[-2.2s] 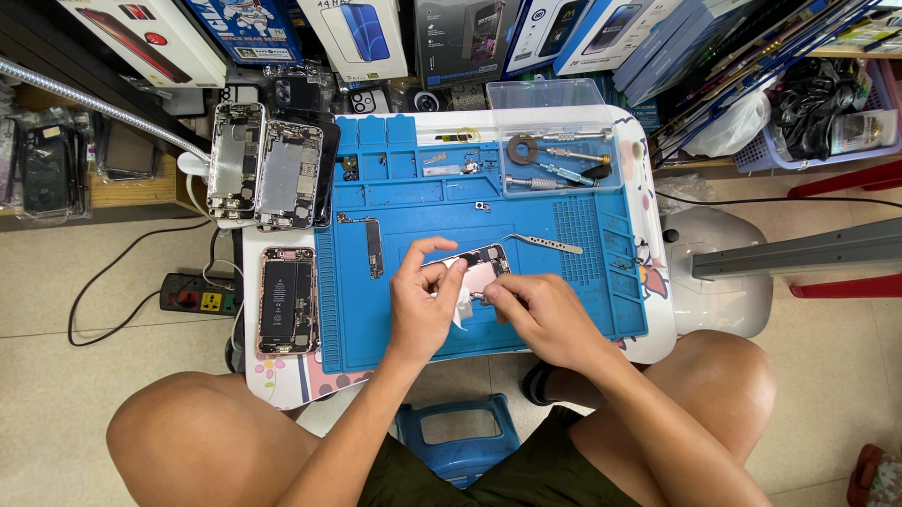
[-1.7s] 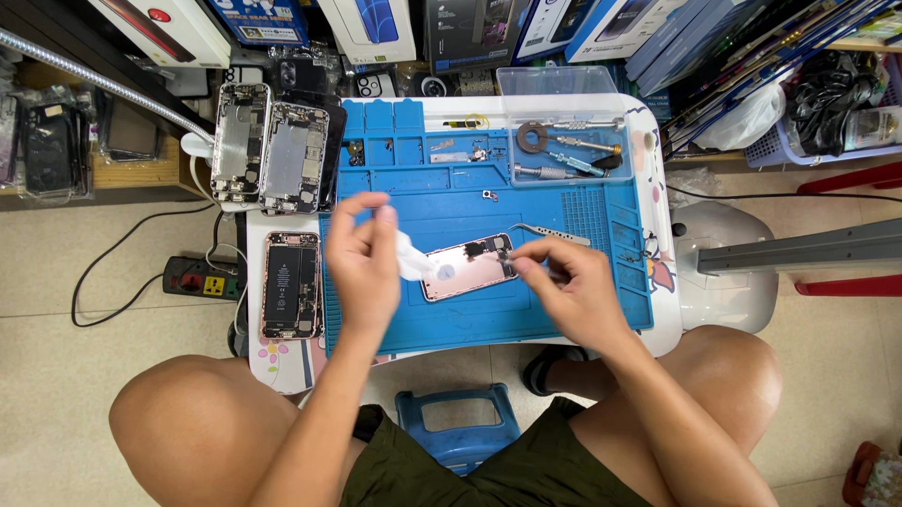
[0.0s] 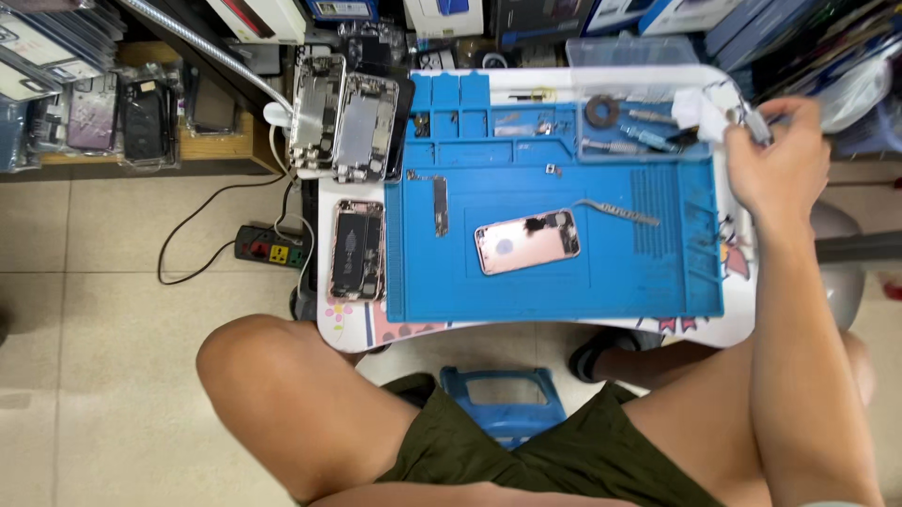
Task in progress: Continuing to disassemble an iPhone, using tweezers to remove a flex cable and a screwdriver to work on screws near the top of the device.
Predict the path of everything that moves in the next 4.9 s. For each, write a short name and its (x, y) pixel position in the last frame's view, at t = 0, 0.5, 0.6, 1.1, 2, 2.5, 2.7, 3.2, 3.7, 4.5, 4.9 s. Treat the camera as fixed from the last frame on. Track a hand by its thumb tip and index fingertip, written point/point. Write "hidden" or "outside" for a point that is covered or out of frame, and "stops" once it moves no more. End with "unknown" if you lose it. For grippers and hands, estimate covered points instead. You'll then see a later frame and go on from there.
silver precision screwdriver: (754, 124) (700, 153) (689, 164) (588, 148) (561, 152) (559, 153) (581, 146) (648, 138) (678, 170) (665, 174) (665, 174)
curved metal tweezers: (617, 211) (617, 211) (617, 211) (617, 211) (617, 211) (617, 211) (617, 211) (617, 211) (617, 211) (619, 205) (617, 158)
right hand: (746, 124)/(772, 109) (680, 156)/(682, 145) (678, 154)/(674, 149) (564, 157)/(569, 141) (555, 161)/(559, 146) (554, 160)/(557, 145) (573, 150)/(571, 141) (649, 145)/(661, 121) (673, 184)/(685, 172) (614, 210)/(617, 202) (618, 172)/(617, 164)

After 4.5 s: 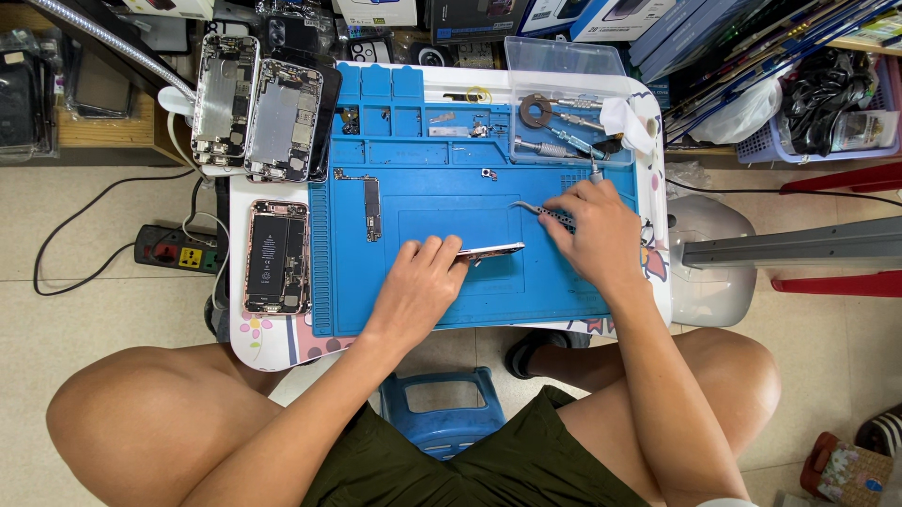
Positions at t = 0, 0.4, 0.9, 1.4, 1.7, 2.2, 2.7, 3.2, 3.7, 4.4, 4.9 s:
rose gold iPhone housing: (475, 253) (473, 249) (462, 230) (457, 231) (460, 231) (464, 231) (457, 227) (462, 230) stops
curved metal tweezers: (550, 213) (546, 166) (518, 162) (506, 154) (503, 154) (503, 156) (523, 195) (518, 205) (520, 204) (516, 224) (513, 226)
left hand: (452, 264)/(453, 269) (450, 263)/(456, 265) (434, 242)/(443, 249) (449, 239)/(462, 215) (444, 231)/(463, 220) (449, 230)/(466, 225) (455, 215)/(460, 200) (459, 223)/(466, 221) stops
right hand: (546, 216)/(549, 208) (549, 179)/(548, 172) (510, 155)/(513, 157) (501, 153)/(501, 151) (497, 156)/(497, 153) (499, 156)/(497, 155) (514, 198)/(508, 198) (508, 208)/(502, 207) (509, 207)/(502, 207) (509, 225)/(500, 227) (506, 227)/(497, 229)

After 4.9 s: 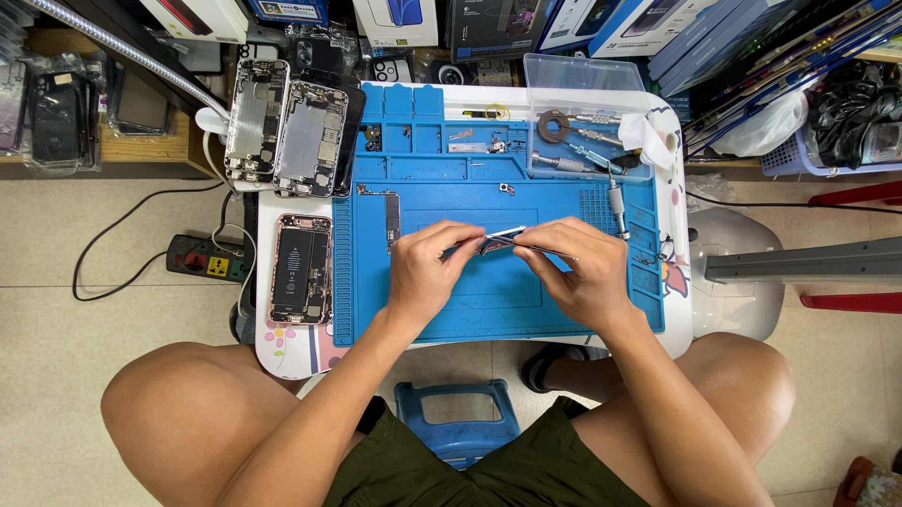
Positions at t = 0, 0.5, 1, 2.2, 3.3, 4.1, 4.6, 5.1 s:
curved metal tweezers: (530, 245) (532, 246) (538, 238) (568, 259) (528, 260) stops
left hand: (476, 234)/(486, 232) (477, 236)/(487, 234) (476, 235)/(487, 233) (475, 246)/(487, 235) (465, 256)/(477, 235) stops
right hand: (523, 242)/(513, 244) (522, 242)/(514, 243) (526, 236)/(520, 235) (550, 258)/(546, 256) (518, 254)/(513, 253) stops

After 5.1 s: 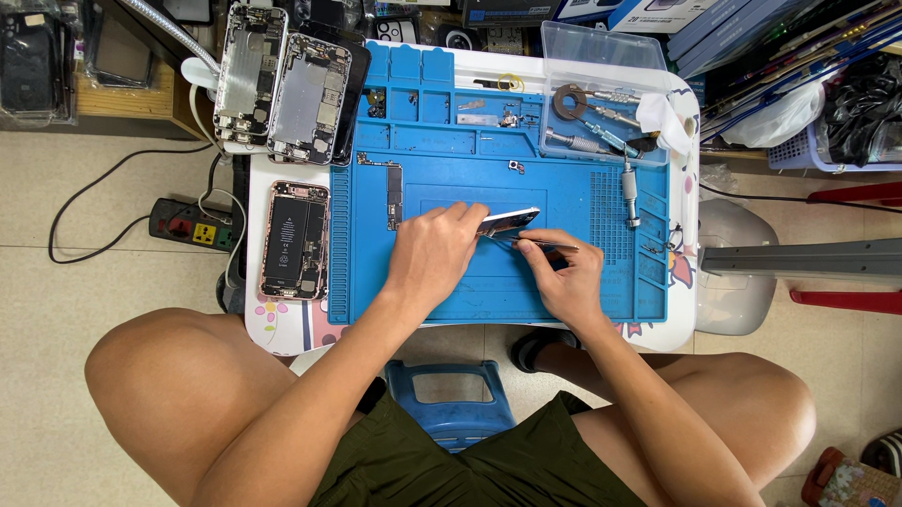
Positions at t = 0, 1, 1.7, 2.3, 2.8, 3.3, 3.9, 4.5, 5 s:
curved metal tweezers: (536, 244) (537, 241) (530, 245) (531, 241) (529, 240) (527, 241) (523, 240) (523, 242) (516, 256)
right hand: (523, 237)/(519, 236) (527, 235)/(522, 235) (520, 239)/(518, 240) (521, 234)/(519, 236) (516, 232)/(517, 233) (514, 234)/(516, 235) (510, 233)/(511, 234) (509, 233)/(510, 233) (499, 247)/(496, 246)

